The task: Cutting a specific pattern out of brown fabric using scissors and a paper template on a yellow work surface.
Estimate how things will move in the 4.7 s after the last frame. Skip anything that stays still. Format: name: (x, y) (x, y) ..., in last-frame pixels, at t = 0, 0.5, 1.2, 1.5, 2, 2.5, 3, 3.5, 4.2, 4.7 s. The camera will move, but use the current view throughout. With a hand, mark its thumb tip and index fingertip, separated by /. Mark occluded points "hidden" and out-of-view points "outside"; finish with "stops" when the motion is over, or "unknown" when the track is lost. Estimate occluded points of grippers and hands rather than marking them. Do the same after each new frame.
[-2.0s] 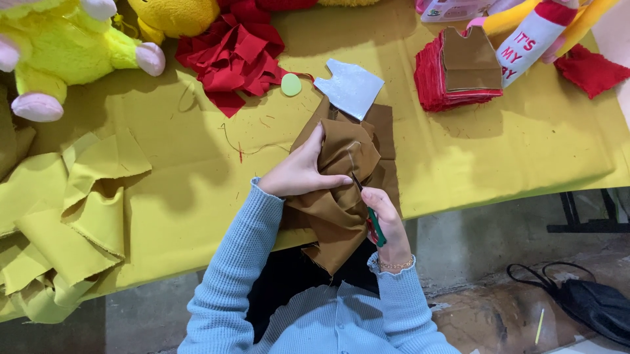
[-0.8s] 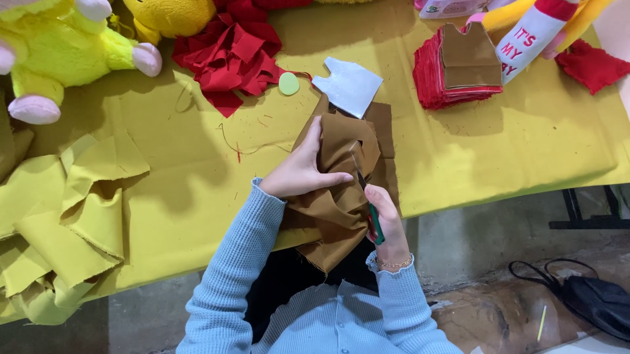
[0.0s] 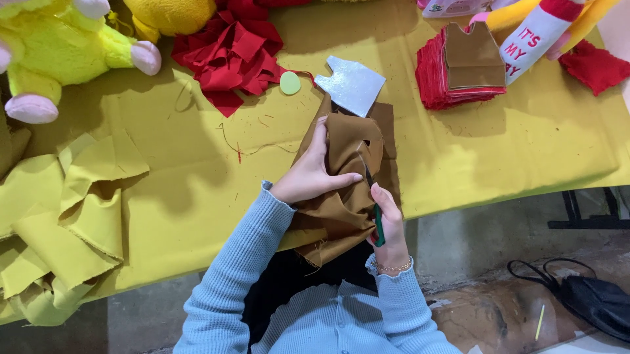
left hand: (348, 177)/(332, 115) (348, 176)/(333, 114) (352, 179)/(332, 114) (356, 176)/(330, 110) (356, 169)/(349, 116) (355, 173)/(351, 119) (354, 174)/(349, 120) (352, 183)/(346, 124) (355, 186)/(350, 126) (351, 173)/(343, 115)
right hand: (380, 187)/(358, 186) (379, 188)/(358, 186) (378, 187)/(362, 193) (378, 188)/(361, 194) (380, 193)/(369, 196) (377, 195)/(367, 203) (370, 195)/(362, 207) (369, 196)/(360, 207) (366, 189)/(351, 198) (372, 187)/(349, 188)

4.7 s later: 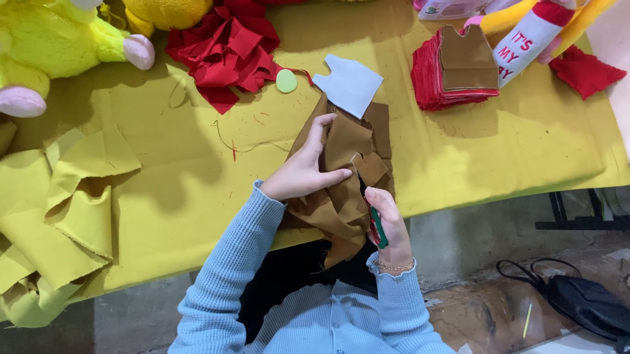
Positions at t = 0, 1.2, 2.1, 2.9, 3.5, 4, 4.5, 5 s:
green and red thread snips: (373, 212) (368, 212) (369, 212) (366, 212) (367, 213) (373, 207) (379, 201) (372, 201)
left hand: (347, 172)/(339, 114) (346, 181)/(348, 123) (345, 176)/(351, 126) (346, 176)/(350, 125) (345, 175)/(350, 125) (349, 152)/(352, 142) (354, 159)/(354, 144) (337, 164)/(344, 151)
right hand: (368, 186)/(345, 187) (370, 192)/(363, 204) (360, 191)/(347, 200) (365, 190)/(351, 199) (364, 189)/(351, 196) (371, 180)/(359, 201) (381, 177)/(363, 192) (368, 178)/(362, 197)

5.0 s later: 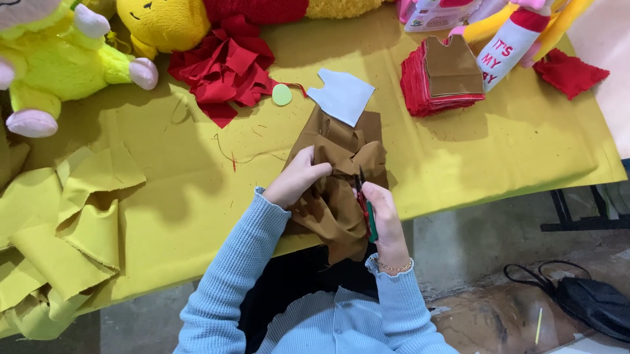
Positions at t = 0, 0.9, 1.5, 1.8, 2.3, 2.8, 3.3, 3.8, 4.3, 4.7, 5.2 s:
green and red thread snips: (367, 206) (379, 207) (367, 226) (361, 214) (359, 210) (364, 213) (368, 213) (370, 213) (372, 216) stops
left hand: (333, 172)/(339, 159) (336, 166)/(328, 149) (339, 175)/(340, 156) (339, 171)/(341, 152) (343, 173)/(343, 152) (349, 167)/(350, 157) (353, 180)/(351, 158) (362, 182)/(364, 149) (360, 181)/(362, 140) (365, 181)/(362, 151) (361, 183)/(360, 142)
right hand: (363, 184)/(357, 203) (382, 177)/(365, 195) (349, 198)/(343, 217) (355, 193)/(344, 207) (352, 189)/(344, 202) (359, 190)/(347, 205) (366, 192)/(350, 206) (369, 190)/(354, 207) stops

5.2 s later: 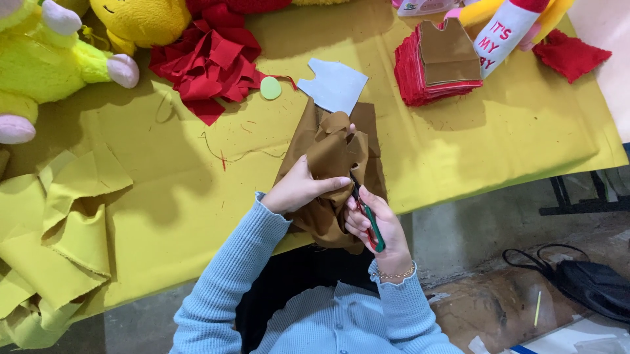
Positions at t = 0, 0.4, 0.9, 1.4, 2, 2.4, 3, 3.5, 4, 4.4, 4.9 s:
large brown fabric sheet: (332, 196) (331, 196) (330, 190) (333, 192) (329, 193) (343, 208) stops
green and red thread snips: (367, 213) (367, 213) (379, 209) (382, 170) (389, 169) (375, 183) (385, 183) (403, 144) (400, 167) stops
shirt-shaped brown fabric cutout: hidden hidden (356, 155) (359, 166) (362, 158) (348, 163) (330, 153) (332, 141) (341, 143) (349, 131) (411, 73)
left hand: (355, 179)/(354, 136) (353, 180)/(351, 133) (333, 158)/(328, 112) (317, 165)/(329, 121) (317, 141)/(291, 129) (348, 172)/(341, 160) (305, 135)/(315, 134) (331, 147)/(331, 119) (323, 148)/(320, 111) (332, 143)/(329, 108) (334, 153)/(335, 115)
right hand: (361, 187)/(350, 208) (358, 187)/(349, 207) (375, 187)/(356, 204) (364, 179)/(363, 154) (359, 170)/(365, 153) (348, 170)/(358, 161) (372, 139)/(360, 135) (368, 119)/(370, 106) (364, 128)/(359, 126) (375, 109)/(371, 97) (420, 66)/(421, 49)

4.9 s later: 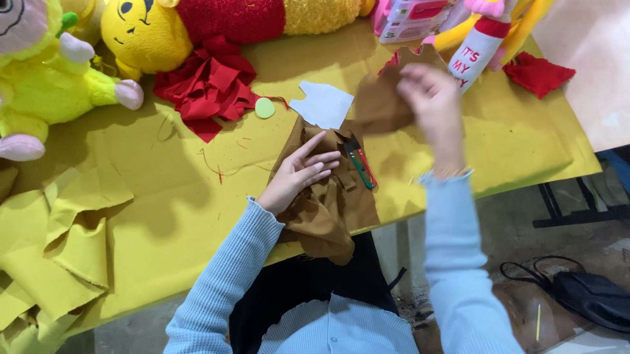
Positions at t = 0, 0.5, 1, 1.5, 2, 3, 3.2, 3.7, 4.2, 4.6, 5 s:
large brown fabric sheet: (326, 197) (326, 197) (326, 197) (326, 197) (313, 189) (268, 186) (268, 185) (231, 200) (244, 208) (238, 206) (172, 84)
green and red thread snips: (359, 162) (359, 162) (359, 162) (359, 162) (359, 162) (339, 152) (336, 160) (341, 191) (355, 229) (372, 182) (379, 109)
shirt-shaped brown fabric cutout: (391, 93) (421, 71) (419, 73) (416, 70) (424, 77) stops
left hand: (322, 167)/(324, 132) (329, 169)/(334, 143) (329, 168)/(334, 144) (317, 160)/(322, 139) (297, 145)/(296, 138) (203, 137)/(143, 116) (277, 239)/(276, 184) (51, 258)/(51, 260) (189, 263)/(164, 211) (163, 225)/(167, 218) outside
right hand: (399, 87)/(399, 72) (438, 55)/(436, 44) (433, 51)/(442, 43) (407, 74)/(434, 53) (336, 142)/(336, 132) (355, 163)/(350, 144) (353, 167)/(345, 153) (338, 207)/(339, 181) (377, 228)/(351, 208) (383, 162)/(370, 132) unknown

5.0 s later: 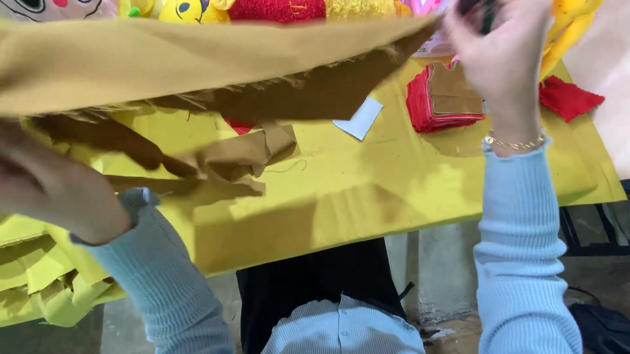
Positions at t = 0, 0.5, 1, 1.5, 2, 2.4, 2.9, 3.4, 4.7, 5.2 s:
large brown fabric sheet: (226, 74) (252, 64) (251, 83) (295, 179) (300, 179) (300, 179) (298, 176) (291, 180) stops
green and red thread snips: (456, 93) (486, 16) (497, 29) (427, 187) (366, 193) (342, 158) (343, 159) (351, 161) (351, 142) (366, 114)
left hand: (5, 105)/(20, 74) (9, 70)/(46, 63) (26, 121)/(60, 121) (229, 225)/(212, 219) (265, 216)/(254, 187) (238, 180)/(234, 154) (225, 149)/(219, 144) (154, 147)/(149, 135) (291, 196)/(271, 153) (278, 201)/(248, 148)

